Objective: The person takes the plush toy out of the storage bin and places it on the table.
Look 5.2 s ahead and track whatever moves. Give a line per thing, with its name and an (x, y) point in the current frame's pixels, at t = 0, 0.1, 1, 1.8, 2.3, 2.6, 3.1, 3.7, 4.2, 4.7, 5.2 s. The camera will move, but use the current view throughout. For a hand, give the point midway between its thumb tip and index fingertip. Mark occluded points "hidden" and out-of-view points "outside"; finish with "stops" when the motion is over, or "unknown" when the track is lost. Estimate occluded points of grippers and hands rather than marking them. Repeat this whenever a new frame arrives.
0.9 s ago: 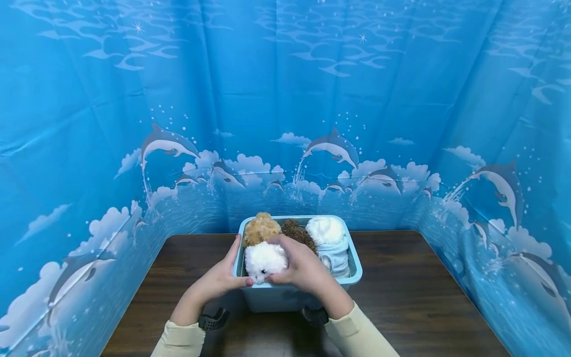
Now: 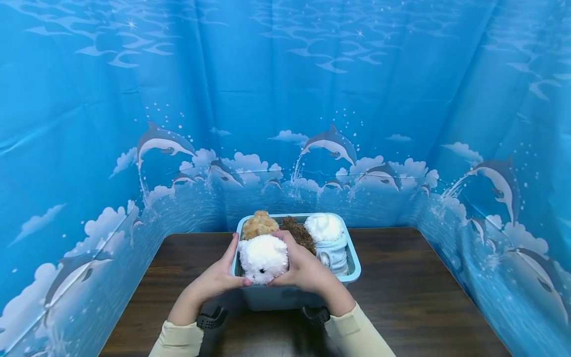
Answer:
fluffy white plush lamb: (264, 260) (265, 259) (269, 250) (282, 246) (351, 228) (387, 215) (417, 208) (413, 210) (413, 225) (410, 234) (407, 239)
right hand: (262, 258) (263, 256) (272, 245) (295, 250) (376, 230) (412, 215) (435, 201) (429, 198) (428, 210) (426, 223) (420, 235)

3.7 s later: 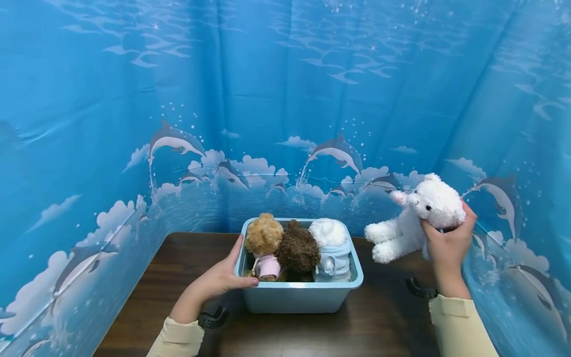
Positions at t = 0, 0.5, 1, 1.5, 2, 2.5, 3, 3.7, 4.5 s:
fluffy white plush lamb: (418, 220) (416, 235) (413, 244) (410, 249) (413, 251) (419, 252) (418, 251) (417, 246) (413, 243)
right hand: (434, 209) (432, 221) (429, 234) (423, 245) (425, 255) (420, 262) (424, 263) (428, 258) (415, 214)

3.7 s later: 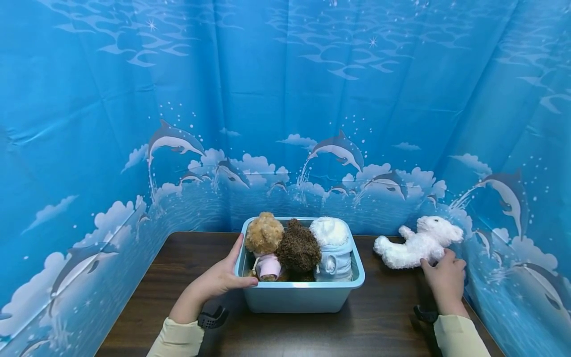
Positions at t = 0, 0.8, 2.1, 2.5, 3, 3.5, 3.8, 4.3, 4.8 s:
right hand: (432, 256) (418, 212) (291, 206) (262, 212) (255, 221) (252, 234) (255, 234) (259, 238) (257, 229)

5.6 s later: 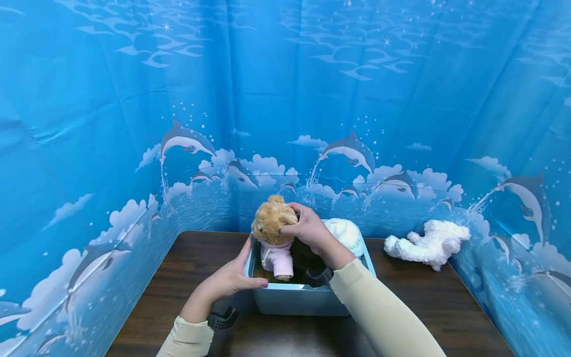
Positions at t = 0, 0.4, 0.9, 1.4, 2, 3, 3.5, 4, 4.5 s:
tan teddy bear in pink shirt: (275, 238) (275, 235) (273, 229) (280, 219) (289, 226) (310, 220) (373, 219) (444, 222) (460, 245)
right hand: (271, 219) (273, 216) (271, 208) (284, 193) (288, 207) (310, 212) (393, 215) (467, 218) (481, 234)

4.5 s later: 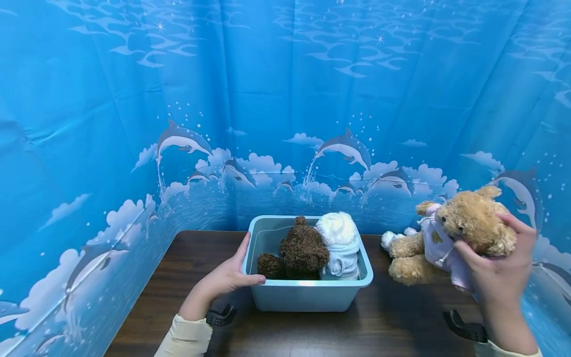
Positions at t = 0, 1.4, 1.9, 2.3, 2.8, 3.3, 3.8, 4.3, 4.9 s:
tan teddy bear in pink shirt: (453, 239) (463, 277) (465, 282) (464, 279) (464, 278) (464, 280) (472, 284) stops
right hand: (474, 228) (491, 261) (498, 272) (502, 272) (505, 275) (504, 276) (489, 260) (392, 240) (296, 230)

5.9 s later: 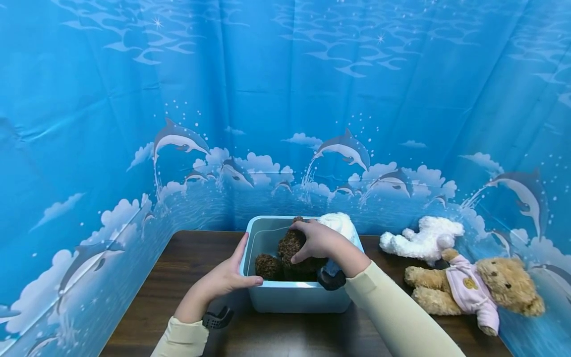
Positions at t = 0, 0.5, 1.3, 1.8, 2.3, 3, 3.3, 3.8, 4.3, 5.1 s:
dark brown teddy bear: (294, 253) (294, 253) (291, 252) (290, 243) (293, 224) (340, 211) (383, 205) (418, 194) (411, 208) (387, 227)
right hand: (283, 244) (286, 246) (285, 243) (284, 231) (294, 210) (365, 207) (414, 204) (448, 185) (433, 195) (398, 215)

